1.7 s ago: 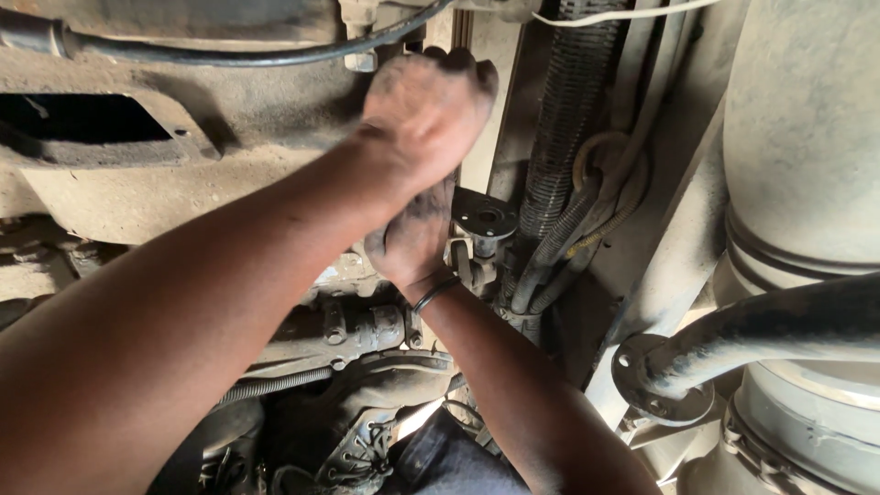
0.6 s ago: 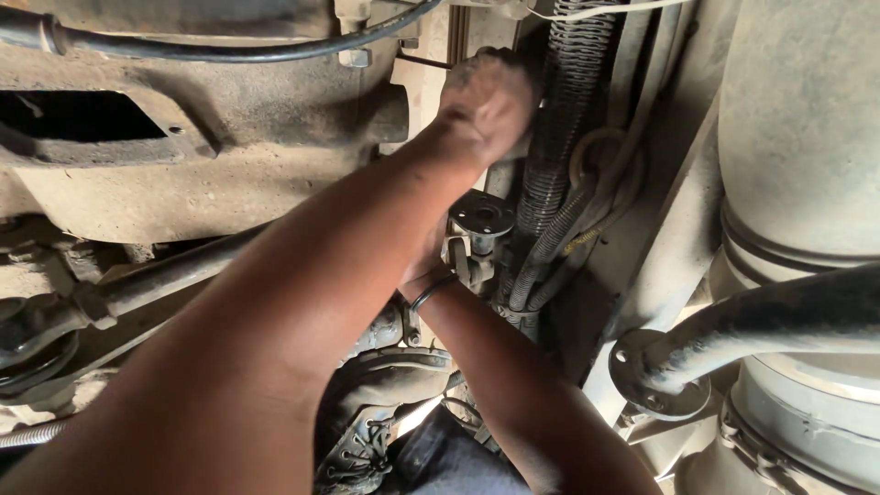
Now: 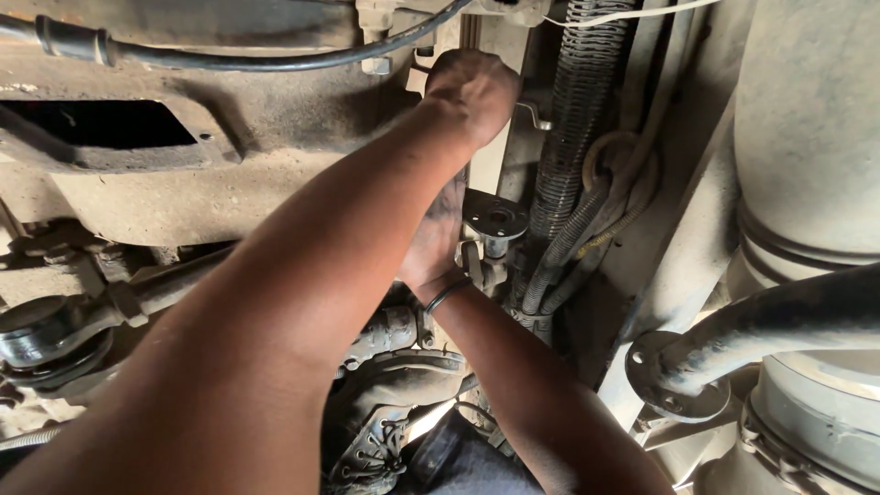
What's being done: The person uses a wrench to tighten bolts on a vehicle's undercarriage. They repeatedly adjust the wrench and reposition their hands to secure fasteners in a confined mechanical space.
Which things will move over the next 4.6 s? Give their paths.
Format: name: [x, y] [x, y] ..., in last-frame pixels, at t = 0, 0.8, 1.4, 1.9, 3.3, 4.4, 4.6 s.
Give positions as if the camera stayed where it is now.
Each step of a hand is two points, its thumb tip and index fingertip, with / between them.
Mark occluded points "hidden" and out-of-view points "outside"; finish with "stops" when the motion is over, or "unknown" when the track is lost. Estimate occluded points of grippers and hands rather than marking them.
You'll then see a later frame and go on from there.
metal offset ring wrench: [481, 91] [480, 93] [483, 89] [472, 82] [455, 74] [472, 73] [443, 78]
left hand: [517, 92]/[509, 101] [366, 178]/[398, 100] [396, 163]/[397, 103] [393, 162]/[391, 106] [385, 122]/[389, 66] [393, 156]/[398, 96] [394, 157]/[392, 103]
right hand: [377, 214]/[396, 171] [392, 203]/[403, 188] [508, 67]/[487, 68] [480, 59]/[455, 63] [462, 60]/[453, 69] [513, 68]/[486, 66] [472, 75]/[449, 67]

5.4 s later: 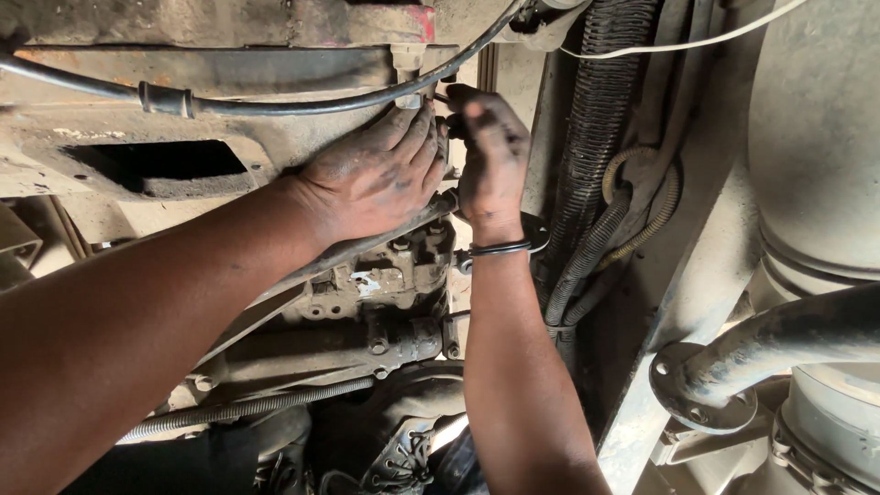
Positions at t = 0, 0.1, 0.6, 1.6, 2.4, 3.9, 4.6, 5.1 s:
metal offset ring wrench: [461, 107] [454, 106] [454, 104] [478, 105] [502, 97] [507, 98] [470, 107] [468, 105]
right hand: [478, 112]/[468, 106] [465, 112]/[457, 104] [461, 110]/[456, 103] [505, 102]/[493, 86] [536, 83]/[525, 81] [540, 83]/[509, 81] [454, 91]/[449, 98] [482, 91]/[473, 87]

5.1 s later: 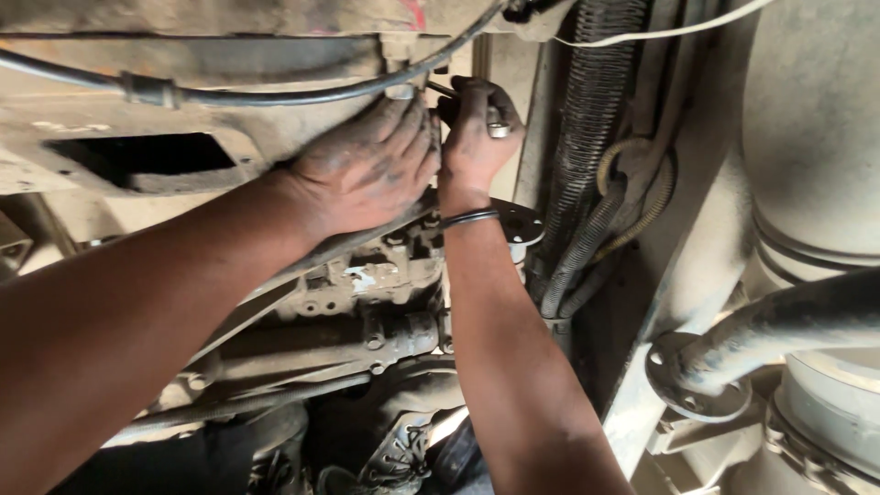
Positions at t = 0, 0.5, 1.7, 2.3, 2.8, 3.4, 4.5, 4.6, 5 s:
metal offset ring wrench: [465, 100] [501, 92] [474, 109] [499, 103] [463, 103] [505, 96] [503, 91] [508, 91] [496, 89]
right hand: [479, 86]/[470, 82] [525, 75]/[510, 82] [484, 79]/[464, 84] [518, 77]/[508, 92] [456, 86]/[446, 99] [522, 68]/[519, 80] [528, 66]/[521, 81] [527, 64]/[526, 84] [522, 74]/[514, 88]

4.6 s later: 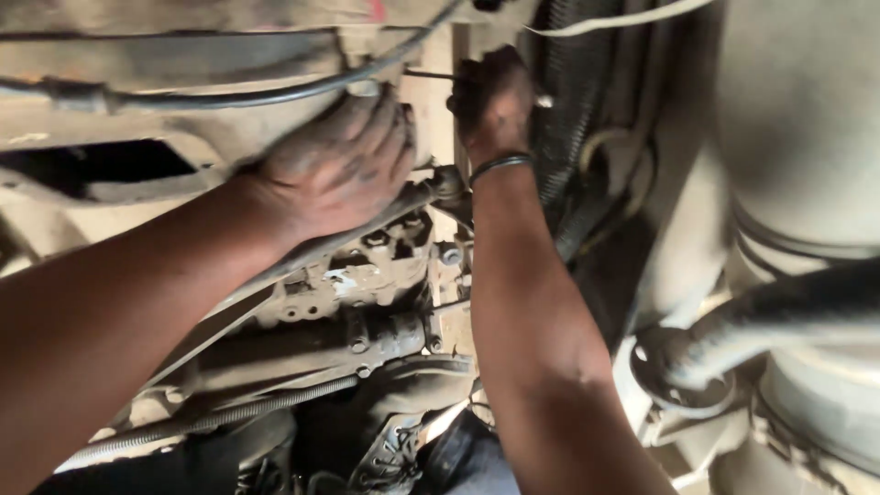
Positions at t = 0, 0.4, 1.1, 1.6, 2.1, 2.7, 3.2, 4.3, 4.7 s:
metal offset ring wrench: [477, 80] [465, 78] [450, 94] [455, 91] [470, 94] [430, 95] [468, 88] [467, 91] [428, 95]
left hand: [401, 166]/[389, 107] [393, 168]/[386, 113] [387, 162]/[386, 108] [391, 167]/[386, 111] [391, 162]/[381, 108] [388, 164]/[381, 110] [390, 172]/[371, 119] [387, 169]/[385, 114] [386, 168]/[384, 117]
right hand: [494, 51]/[494, 71] [491, 61]/[483, 77] [457, 62]/[434, 75] [453, 57]/[445, 71] [485, 61]/[491, 87] [419, 82]/[407, 92] [485, 58]/[489, 73] [485, 66]/[474, 85] [414, 80]/[402, 87]

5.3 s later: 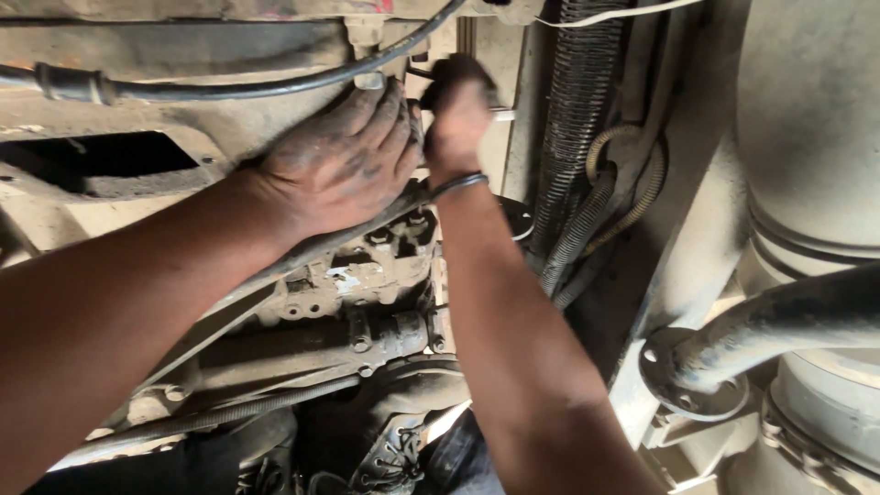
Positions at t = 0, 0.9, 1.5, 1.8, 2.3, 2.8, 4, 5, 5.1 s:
metal offset ring wrench: [459, 87] [474, 85] [445, 86] [458, 88] [486, 75] [443, 92] [477, 92] [446, 86] [450, 87]
right hand: [448, 58]/[442, 71] [482, 58]/[465, 73] [431, 70]/[421, 78] [452, 62]/[437, 74] [510, 46]/[498, 66] [431, 77]/[419, 86] [490, 60]/[487, 81] [437, 67]/[424, 75] [450, 58]/[440, 72]

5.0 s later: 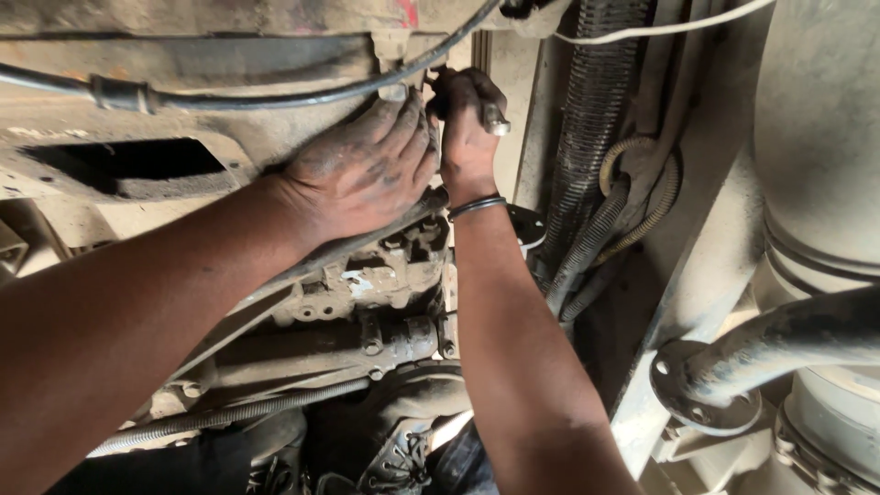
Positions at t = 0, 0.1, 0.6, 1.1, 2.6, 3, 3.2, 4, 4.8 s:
metal offset ring wrench: [462, 98] [466, 99] [498, 114] [460, 102] [492, 90] [500, 98] [488, 92] [495, 90] [465, 99]
right hand: [455, 80]/[441, 86] [466, 71]/[456, 84] [520, 75]/[515, 90] [448, 88]/[437, 98] [467, 66]/[474, 84] [518, 75]/[519, 97] [489, 72]/[477, 81] [514, 63]/[511, 76] [454, 83]/[439, 93]

